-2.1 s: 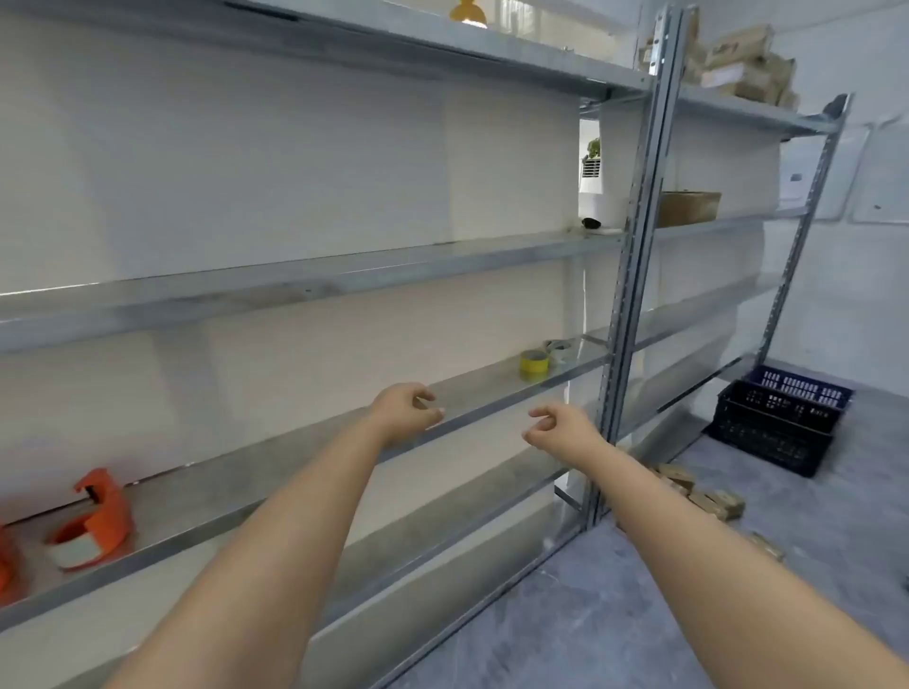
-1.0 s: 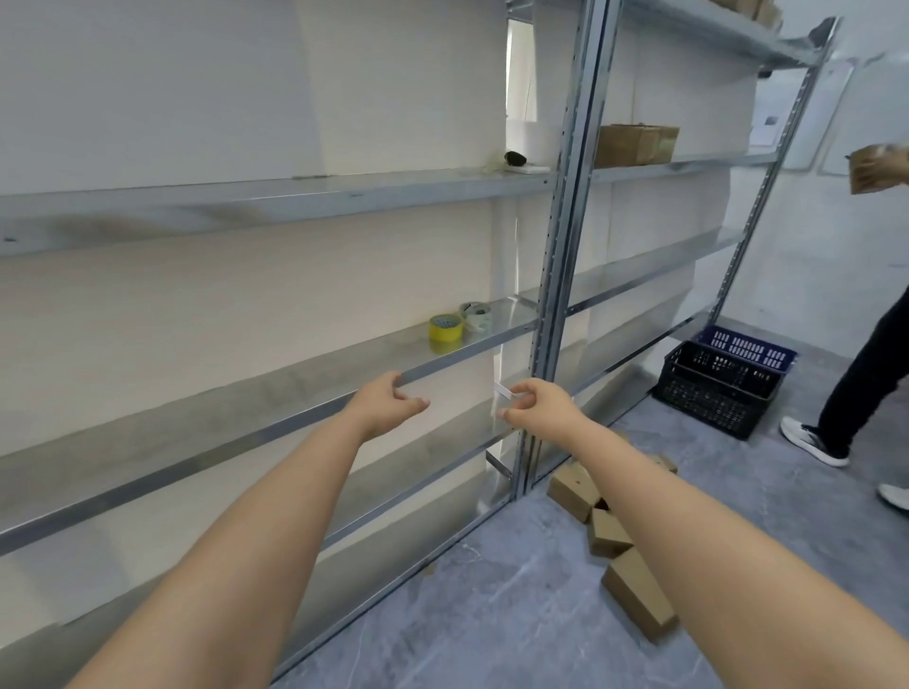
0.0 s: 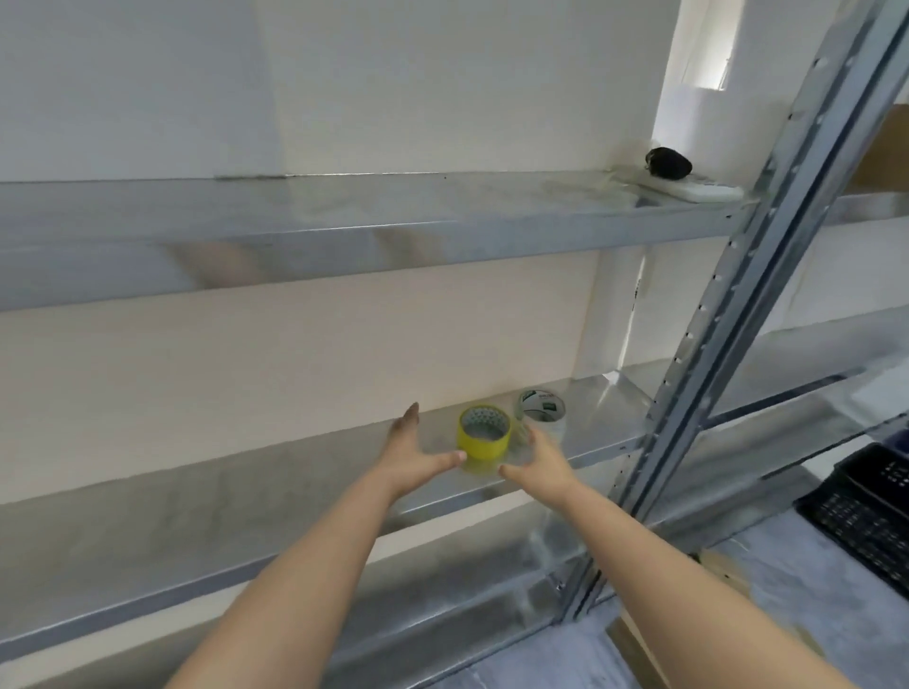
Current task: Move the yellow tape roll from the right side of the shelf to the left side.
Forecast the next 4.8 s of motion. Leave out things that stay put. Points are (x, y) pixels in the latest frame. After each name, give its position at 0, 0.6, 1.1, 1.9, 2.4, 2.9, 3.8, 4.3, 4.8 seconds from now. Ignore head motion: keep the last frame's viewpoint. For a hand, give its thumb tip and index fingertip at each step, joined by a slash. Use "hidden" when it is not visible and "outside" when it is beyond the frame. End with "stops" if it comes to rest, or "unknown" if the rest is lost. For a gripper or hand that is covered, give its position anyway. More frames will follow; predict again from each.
yellow tape roll: (484, 432) (480, 430) (442, 408) (174, 497) outside outside outside outside outside
left hand: (466, 454)/(414, 403) (497, 453)/(458, 423) (465, 429)/(429, 407) (194, 528)/(118, 510) outside outside outside outside outside
right hand: (495, 470)/(522, 425) (484, 456)/(497, 427) (446, 432)/(455, 402) (177, 533)/(195, 469) outside outside outside outside outside

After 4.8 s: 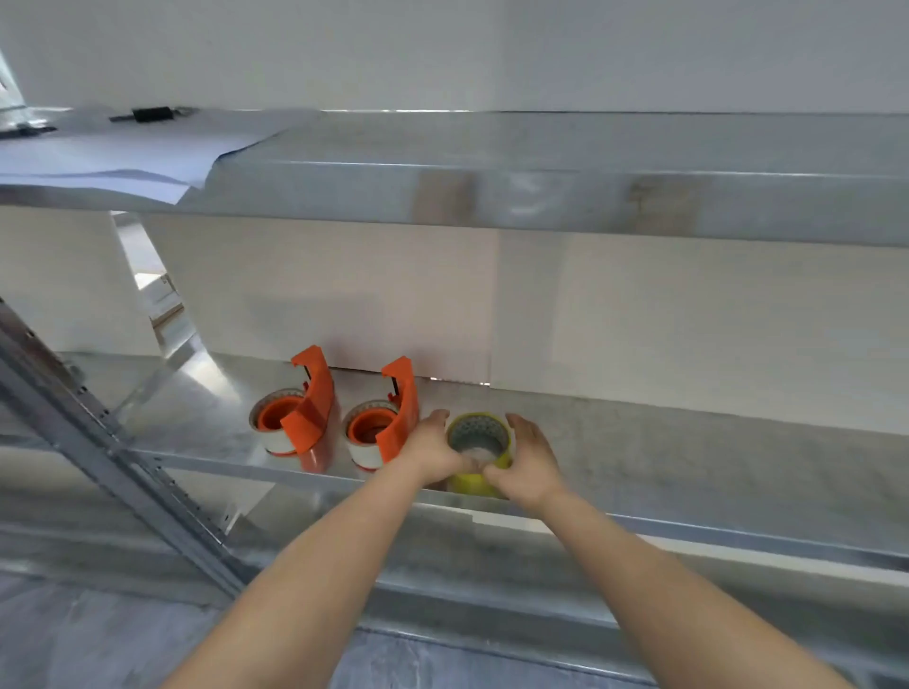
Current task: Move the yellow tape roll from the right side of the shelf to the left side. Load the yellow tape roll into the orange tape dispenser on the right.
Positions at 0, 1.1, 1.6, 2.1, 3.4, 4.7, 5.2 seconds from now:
yellow tape roll: (479, 446) (466, 446) (466, 446) (466, 446) (466, 446) (391, 389) (391, 389)
orange tape dispenser: (391, 416) (392, 412) (392, 385) (412, 359) (429, 378) (442, 369) (449, 352)
empty cardboard tape core: (369, 435) (354, 434) (346, 422) (337, 398) (537, 452) (360, 498) (360, 498)
left hand: (485, 467)/(450, 418) (377, 445)/(364, 421) (354, 422)/(357, 417) (364, 380)/(375, 380) (369, 388)/(382, 376) (431, 370)/(401, 341) (418, 417)/(401, 340)
right hand: (476, 462)/(504, 420) (385, 449)/(388, 424) (406, 432)/(405, 412) (370, 410)/(375, 395) (551, 465)/(551, 462) (421, 420)/(425, 403) (424, 354)/(415, 357)

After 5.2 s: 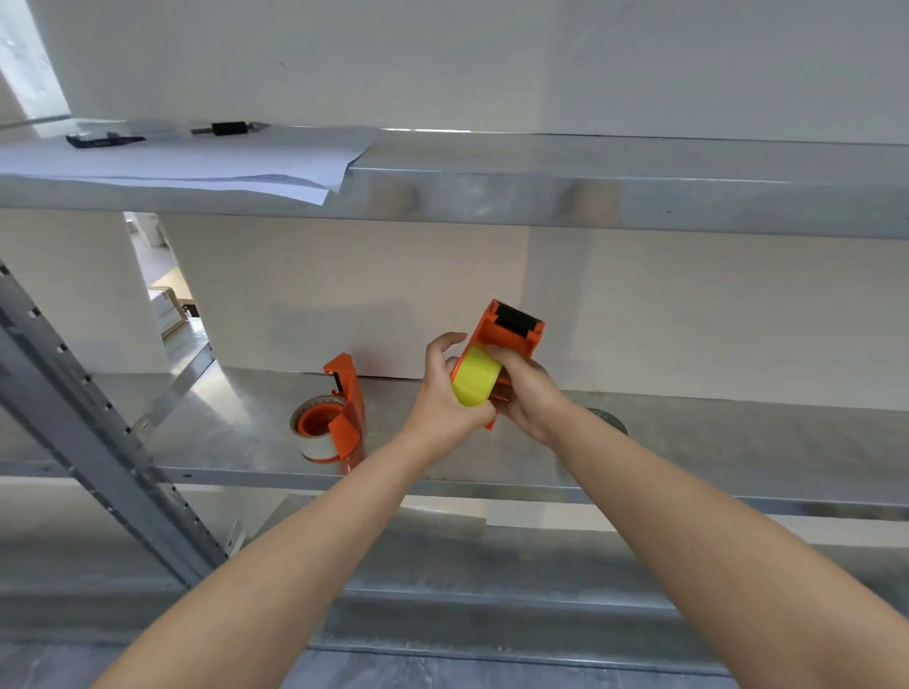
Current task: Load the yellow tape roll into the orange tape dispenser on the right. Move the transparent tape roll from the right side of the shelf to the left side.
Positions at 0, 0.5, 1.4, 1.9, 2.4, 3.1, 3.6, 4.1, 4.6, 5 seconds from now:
yellow tape roll: (476, 376) (461, 377) (454, 404) (449, 390) (442, 382) (436, 385) (467, 421) (455, 435) (451, 436) (442, 434)
orange tape dispenser: (500, 348) (478, 396) (473, 434) (470, 414) (468, 404) (474, 396) (489, 393) (467, 406) (465, 406) (476, 420)
left hand: (489, 405)/(467, 336) (486, 397)/(451, 340) (471, 402)/(447, 381) (476, 398)/(445, 373) (476, 385)/(435, 363) (459, 371)/(416, 359) (445, 391)/(443, 409) (438, 417)/(434, 435) (429, 417)/(428, 440) (500, 378)/(495, 356)
right hand: (482, 349)/(472, 353) (471, 343)/(471, 351) (519, 317)/(521, 324) (537, 331)/(539, 337) (513, 371)/(514, 368) (501, 376)/(500, 386) (499, 380)/(466, 394) (474, 404)/(464, 399) (472, 408)/(461, 398) (538, 376)/(553, 362)

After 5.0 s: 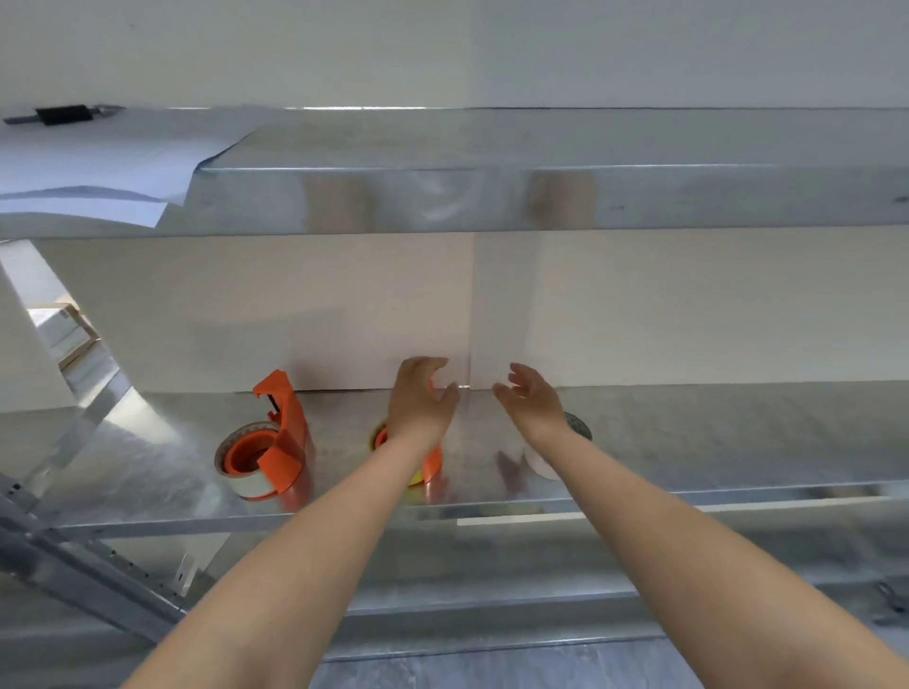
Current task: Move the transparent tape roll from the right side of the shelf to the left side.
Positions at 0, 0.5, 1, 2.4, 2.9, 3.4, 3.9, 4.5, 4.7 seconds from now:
empty cardboard tape core: (561, 443) (584, 437) (877, 411) outside stops
left hand: (450, 390)/(444, 364) (585, 471)/(568, 424) (874, 453)/(840, 399) outside outside outside outside outside outside/(902, 440)
right hand: (493, 384)/(509, 364) (583, 462)/(586, 437) (849, 444)/(873, 415) outside outside outside outside outside outside

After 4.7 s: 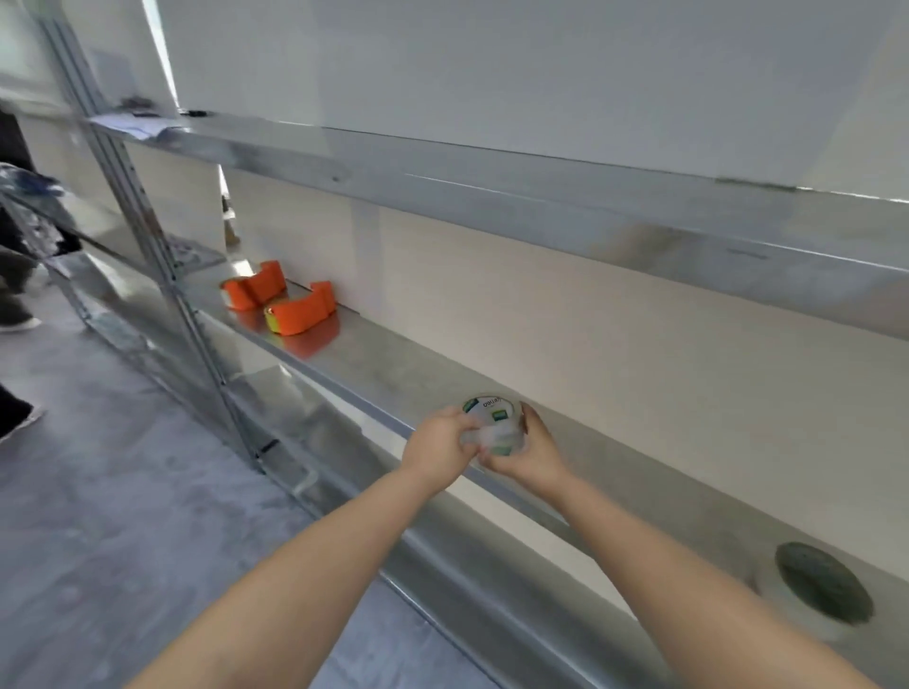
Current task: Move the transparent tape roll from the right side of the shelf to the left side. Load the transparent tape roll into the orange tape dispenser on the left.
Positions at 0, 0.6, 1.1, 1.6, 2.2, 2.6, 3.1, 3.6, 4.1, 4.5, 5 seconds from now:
transparent tape roll: (491, 426) (330, 373) (294, 336) (324, 328) stops
orange tape dispenser: (254, 288) (254, 288) (254, 288) (254, 288) (254, 288) (254, 288) (253, 284) (251, 275) (254, 261) (276, 273) (323, 288)
empty cardboard tape core: (230, 296) (230, 296) (230, 296) (230, 296) (230, 296) (230, 291) (229, 286) (223, 274) (216, 261) (226, 242) (290, 255)
left hand: (479, 440)/(478, 422) (310, 381)/(316, 368) (287, 350)/(270, 310) (307, 343)/(314, 329) (284, 301)/(309, 282) (238, 272)/(252, 253) (219, 301)/(235, 285) (225, 267)/(233, 268) (222, 250)/(231, 258) (239, 259)/(261, 262) (290, 270)/(294, 267)
right hand: (479, 457)/(503, 420) (309, 397)/(348, 363) (271, 356)/(309, 334) (295, 342)/(336, 328) (267, 294)/(316, 282) (226, 284)/(260, 273) (219, 290)/(250, 270) (225, 285)/(237, 271) (215, 272)/(223, 271) (231, 256)/(237, 256) (300, 271)/(307, 272)

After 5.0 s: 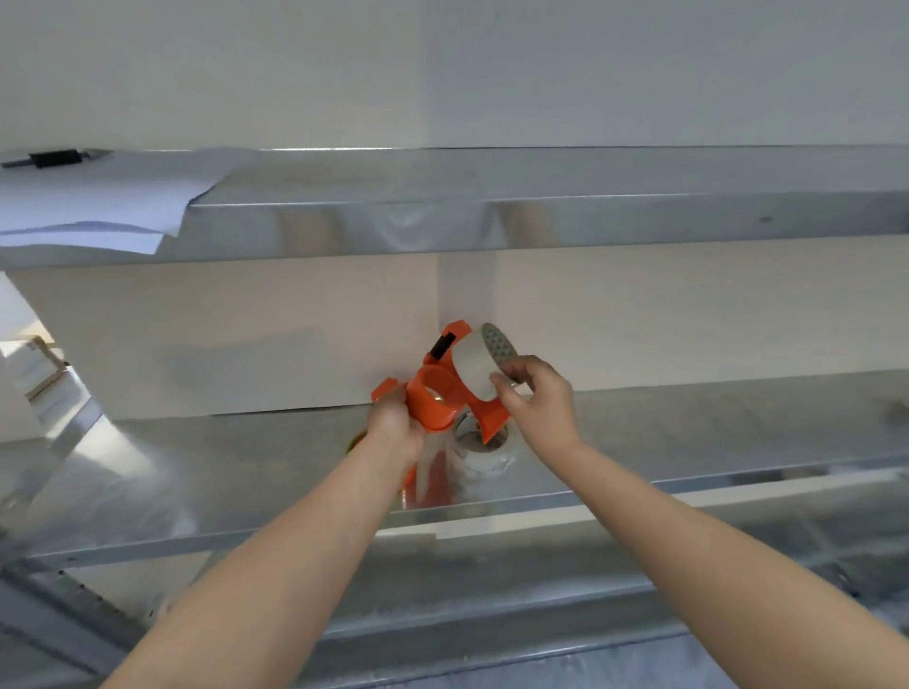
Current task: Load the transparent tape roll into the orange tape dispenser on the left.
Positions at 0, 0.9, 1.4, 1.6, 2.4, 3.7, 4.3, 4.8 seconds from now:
transparent tape roll: (481, 446) (481, 446) (475, 409) (435, 375) (395, 397) (376, 436) (342, 406) (297, 424)
orange tape dispenser: (447, 386) (413, 371) (343, 376) (375, 380) (378, 376) (401, 403) (375, 394) (322, 401)
empty cardboard tape core: (484, 361) (572, 426) stops
left hand: (400, 387)/(419, 378) (364, 381)/(389, 379) (308, 378)/(330, 381) (355, 373)/(376, 378) (423, 410)/(390, 383) (402, 479)/(380, 435) (376, 407)/(344, 392) (294, 413)/(288, 411)
right hand: (496, 377)/(500, 372) (519, 433)/(487, 415) (461, 397)/(469, 408) (438, 369)/(428, 368) (404, 369)/(399, 355) (411, 375)/(395, 386) (411, 394)/(389, 412) (335, 424)/(327, 412)

